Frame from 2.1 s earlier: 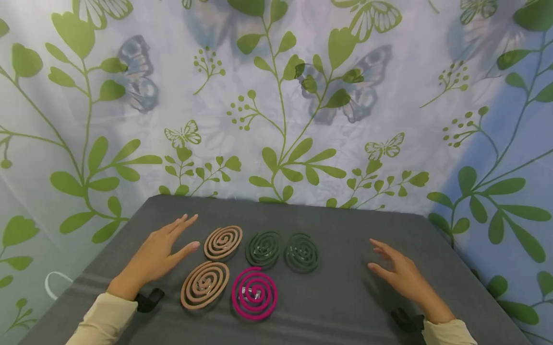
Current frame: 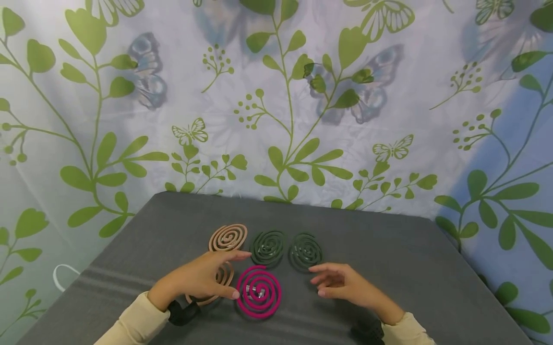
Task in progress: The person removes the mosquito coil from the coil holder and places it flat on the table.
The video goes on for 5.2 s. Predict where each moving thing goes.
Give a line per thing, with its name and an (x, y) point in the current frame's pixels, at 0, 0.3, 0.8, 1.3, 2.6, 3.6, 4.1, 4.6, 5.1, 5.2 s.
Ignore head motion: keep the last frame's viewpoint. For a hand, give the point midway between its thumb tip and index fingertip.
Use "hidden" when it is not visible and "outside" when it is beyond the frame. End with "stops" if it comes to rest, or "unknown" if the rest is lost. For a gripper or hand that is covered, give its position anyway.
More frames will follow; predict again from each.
pink mosquito coil: (258, 292) (258, 292) (258, 292) (258, 292) (261, 287) (275, 274) (287, 274) (302, 273) (317, 269) (319, 269)
left hand: (249, 274) (250, 276) (250, 280) (248, 283) (250, 281) (262, 271) (273, 269) (290, 271) (307, 268) (310, 268)
right hand: (318, 281) (312, 281) (298, 285) (287, 287) (280, 283) (294, 270) (307, 270) (320, 271) (336, 267) (339, 266)

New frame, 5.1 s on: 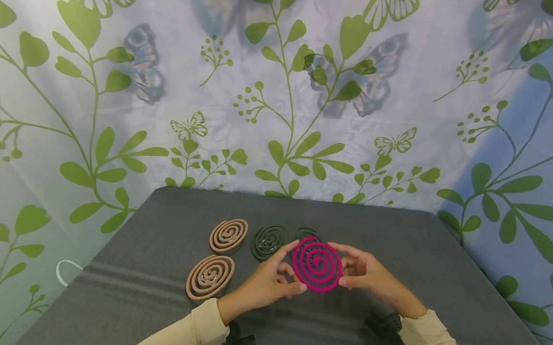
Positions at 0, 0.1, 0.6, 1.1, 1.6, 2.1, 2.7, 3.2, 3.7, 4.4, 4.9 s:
pink mosquito coil: (317, 265) (319, 264) (333, 259) (344, 254) (350, 251) (355, 249) (357, 248) (354, 251) (355, 254) stops
left hand: (307, 263) (310, 263) (324, 257) (335, 253) (339, 250) (345, 248) (347, 248) (344, 252) (345, 258) (344, 261) (344, 264)
right hand: (337, 262) (340, 261) (352, 257) (362, 252) (369, 251) (374, 250) (375, 251) (373, 253) (374, 256) (373, 257) (373, 261)

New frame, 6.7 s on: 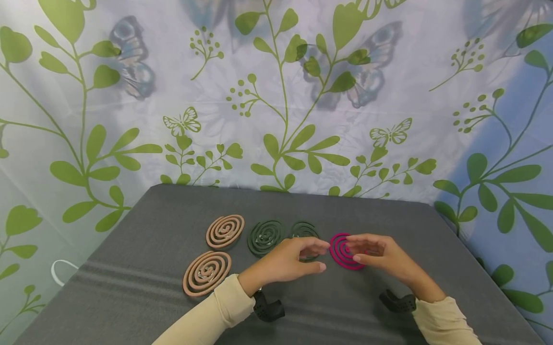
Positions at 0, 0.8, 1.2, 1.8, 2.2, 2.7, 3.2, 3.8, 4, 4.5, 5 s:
left hand: (333, 258) (295, 258) (266, 256) (227, 245) (209, 241) (198, 249) (194, 255) (193, 260) stops
right hand: (355, 249) (337, 253) (328, 256) (313, 259) (303, 257) (287, 260) (273, 264) (257, 265) (253, 265) (239, 263) (230, 264)

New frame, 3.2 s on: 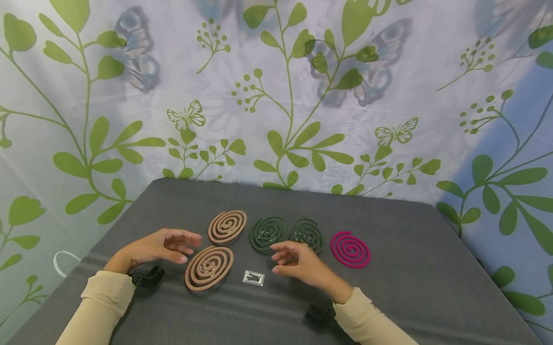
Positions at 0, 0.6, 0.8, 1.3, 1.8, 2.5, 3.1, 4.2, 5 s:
tan mosquito coil: (209, 268) (209, 268) (209, 268) (209, 268) (209, 268) (209, 267) (208, 267) (215, 249) (235, 241)
left hand: (197, 251) (195, 255) (195, 256) (195, 257) (195, 257) (198, 258) (197, 256) (202, 239) (220, 231)
right hand: (276, 260) (260, 261) (256, 261) (242, 260) (233, 260) (231, 263) (232, 263) (240, 246) (258, 239)

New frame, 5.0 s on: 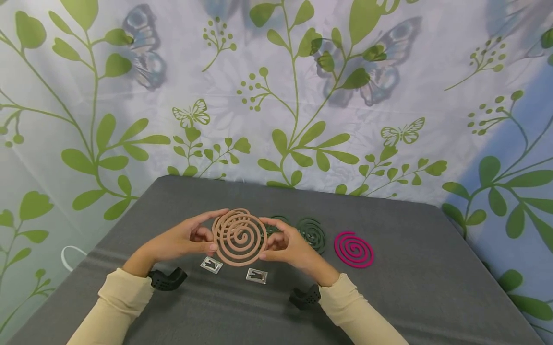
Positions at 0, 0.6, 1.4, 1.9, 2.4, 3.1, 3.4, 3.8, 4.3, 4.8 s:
tan mosquito coil: (239, 240) (258, 246) (281, 253) (299, 255) (317, 255) (340, 254) (350, 252) (359, 251) (374, 252) (388, 252)
left hand: (225, 230) (243, 236) (268, 248) (286, 250) (304, 251) (328, 250) (337, 249) (348, 250) (362, 249) (376, 249)
right hand: (262, 238) (280, 243) (303, 249) (320, 252) (338, 250) (361, 248) (371, 246) (381, 247) (395, 247) (409, 250)

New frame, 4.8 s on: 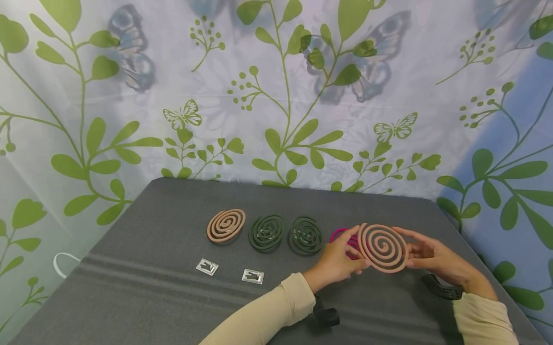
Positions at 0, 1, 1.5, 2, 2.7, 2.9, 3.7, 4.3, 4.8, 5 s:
tan mosquito coil: (383, 248) (395, 249) (397, 249) (395, 249) stops
left hand: (371, 246) (382, 246) stops
right hand: (403, 246) (418, 250) (421, 251) unknown

